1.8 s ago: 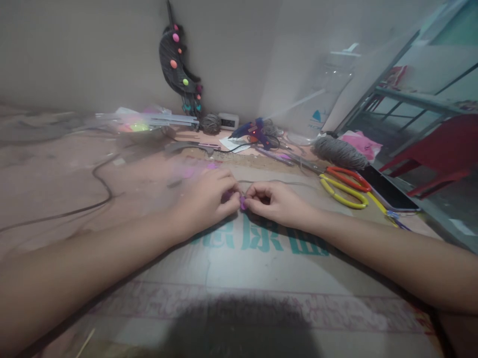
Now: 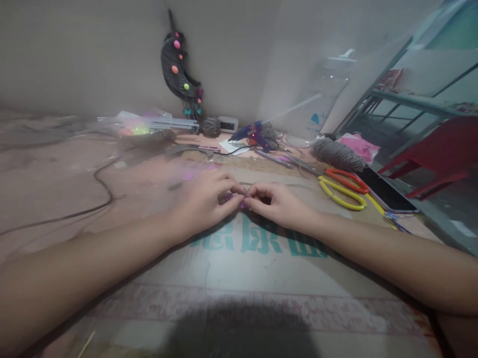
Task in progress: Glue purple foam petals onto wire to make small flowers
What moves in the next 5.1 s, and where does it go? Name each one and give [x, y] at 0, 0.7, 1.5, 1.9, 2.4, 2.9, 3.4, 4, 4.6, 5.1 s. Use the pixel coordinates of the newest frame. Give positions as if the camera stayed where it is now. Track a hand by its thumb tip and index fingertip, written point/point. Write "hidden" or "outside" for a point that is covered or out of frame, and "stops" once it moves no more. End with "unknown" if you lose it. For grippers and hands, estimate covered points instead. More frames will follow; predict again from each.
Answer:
purple foam petal: [243, 204] [242, 207] [243, 206] [245, 203] [246, 196] [244, 201] [242, 202] [242, 190] [244, 195] [245, 195]
grey yarn strand: [250, 183] [268, 183] [269, 183] [246, 184] stops
left hand: [241, 198]/[241, 198] [236, 200]/[234, 202] [240, 201]/[238, 203] [235, 192]/[232, 197] [236, 198]/[238, 200] [241, 194]/[240, 197] [234, 196]/[235, 200] [241, 192]/[236, 201] [239, 192]/[245, 186] [241, 196]/[238, 194]
right hand: [244, 203]/[249, 209] [244, 207]/[248, 212] [243, 206]/[247, 210] [244, 202]/[248, 207] [246, 194]/[250, 201] [246, 198]/[247, 205] [245, 198]/[246, 206] [246, 190]/[247, 194] [248, 193]/[248, 198] [247, 195]/[246, 200]

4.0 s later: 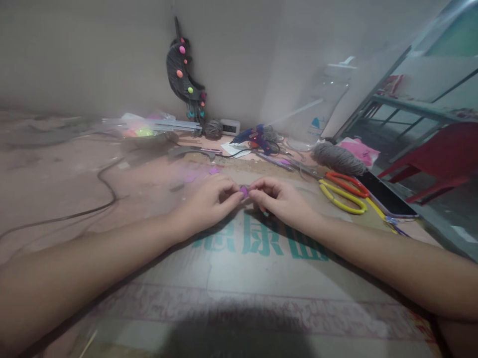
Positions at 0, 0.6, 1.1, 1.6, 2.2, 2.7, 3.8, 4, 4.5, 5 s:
purple foam petal: [244, 192] [246, 197] [246, 197] [245, 200] [242, 203] [250, 191] [247, 193] [246, 194] [249, 187] [246, 191]
grey yarn strand: [245, 186] [244, 186] [246, 186] [248, 186] [246, 187] [247, 186] hidden hidden [259, 210] [255, 198]
left hand: [243, 194]/[237, 203] [241, 194]/[247, 188] [243, 198]/[240, 196] [243, 198]/[240, 197] [235, 202]/[234, 205] [238, 187]/[233, 193] [245, 193]/[246, 188] [244, 195]/[247, 192] [242, 189]/[238, 192] [240, 191]/[237, 200]
right hand: [248, 193]/[249, 197] [250, 195]/[250, 200] [249, 197]/[248, 202] [248, 201]/[246, 205] [248, 203]/[249, 205] [252, 190]/[255, 193] [246, 198]/[240, 193] [245, 200]/[244, 202] [251, 185]/[256, 192] [249, 198]/[242, 183]

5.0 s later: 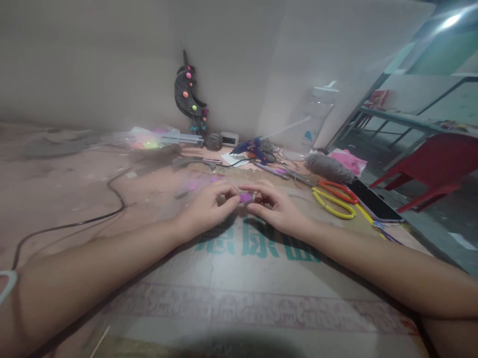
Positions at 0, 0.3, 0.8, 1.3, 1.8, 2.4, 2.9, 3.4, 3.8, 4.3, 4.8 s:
purple foam petal: [245, 198] [242, 196] [243, 204] [248, 201] [246, 201] [246, 197] [245, 196] [239, 188] [234, 182] stops
grey yarn strand: [253, 204] [251, 197] [265, 203] [261, 215] [257, 213] [266, 205] [266, 205] [260, 211] [245, 196] stops
blue hot glue gun: [249, 147] [249, 147] [249, 147] [249, 147] [249, 147] [249, 147] [251, 142] [280, 151] [278, 184] [274, 188] [274, 189]
left hand: [240, 197]/[237, 206] [237, 195]/[233, 205] [237, 201]/[234, 208] [245, 207]/[243, 211] [245, 205]/[244, 213] [244, 198]/[239, 208] [243, 198]/[239, 208] [236, 190]/[232, 202] [231, 185]/[226, 197] [232, 185]/[228, 198] [233, 186]/[230, 197]
right hand: [248, 204]/[241, 190] [247, 202]/[251, 200] [263, 182]/[259, 185] [252, 197]/[253, 204] [250, 198]/[250, 204] [268, 155]/[269, 145] [249, 153]/[253, 154] [274, 168]/[272, 168] [275, 195]/[278, 200] [269, 200]/[276, 201] [269, 199]/[276, 202]

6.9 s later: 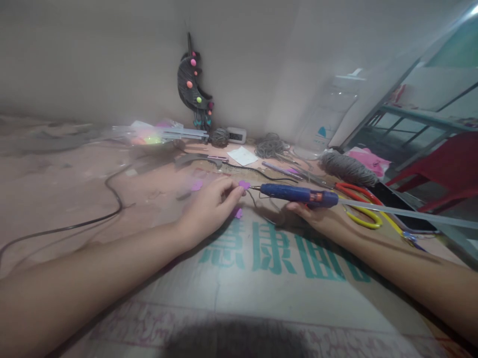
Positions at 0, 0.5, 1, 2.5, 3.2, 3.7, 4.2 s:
grey yarn strand: [254, 201] [254, 201] [254, 201] [255, 202] [270, 215] [277, 209] [277, 209]
blue hot glue gun: [298, 195] [299, 194] [299, 193] [297, 197] [324, 146] [260, 143] [260, 146]
right hand: [284, 200]/[291, 203] [286, 199]/[290, 204] [285, 199]/[287, 201] [282, 204]/[290, 206] [315, 149]/[298, 164] [261, 147]/[261, 150] [265, 151]/[267, 152]

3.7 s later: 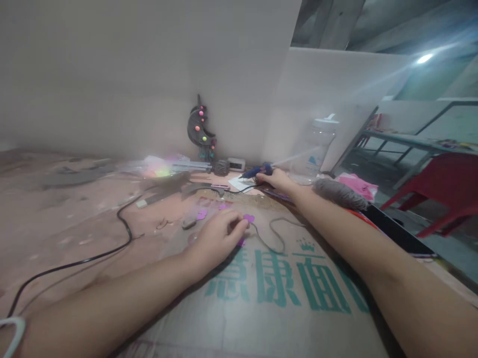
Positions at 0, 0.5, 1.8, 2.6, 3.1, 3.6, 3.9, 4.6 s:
purple foam petal: [249, 219] [249, 218] [247, 216] [251, 222] [254, 229] [248, 214] [253, 221] [252, 222]
grey yarn strand: [277, 237] [277, 236] [254, 226] [259, 224] [261, 226] [258, 215] [260, 219] [256, 217]
left hand: [246, 220]/[242, 235] [246, 222]/[243, 235] [245, 220]/[240, 233] [249, 225]/[244, 238] [253, 232]/[247, 245] [250, 219]/[245, 232] [253, 225]/[246, 241] [251, 226]/[245, 234]
right hand: [259, 176]/[259, 178] [263, 179]/[264, 180] [254, 239]/[261, 225] [263, 222]/[261, 226] [263, 222]/[261, 225] [264, 222]/[262, 228] [258, 225]/[255, 229] [261, 218]/[259, 229]

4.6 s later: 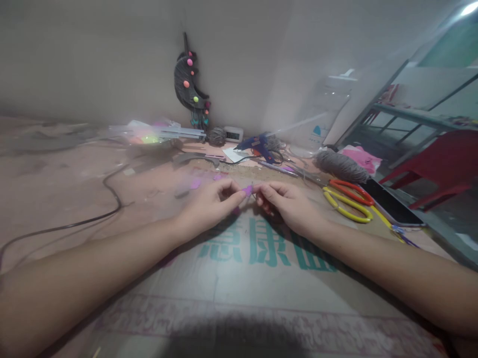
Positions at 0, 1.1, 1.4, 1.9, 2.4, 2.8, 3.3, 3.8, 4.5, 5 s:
purple foam petal: [248, 190] [250, 192] [251, 195] [249, 201] [249, 198] [250, 197] [251, 197] [252, 195] [250, 196] [250, 201]
grey yarn strand: [252, 185] [250, 186] [250, 187] [249, 190] [251, 211] [253, 210] [254, 208] [255, 203] stops
left hand: [247, 194]/[240, 202] [245, 197]/[240, 205] [245, 198]/[241, 207] [242, 194]/[248, 185] [242, 196]/[246, 196] [246, 196]/[248, 196] [248, 198]/[246, 206] [252, 201]/[248, 206] [250, 202]/[241, 215] [250, 208]/[241, 218]
right hand: [257, 186]/[255, 198] [251, 198]/[251, 198] [250, 198]/[252, 200] [251, 202]/[253, 206] [251, 200]/[252, 205] [253, 198]/[255, 204] [254, 194]/[254, 201] [255, 195]/[255, 199] [257, 189]/[254, 200] [252, 198]/[252, 203]

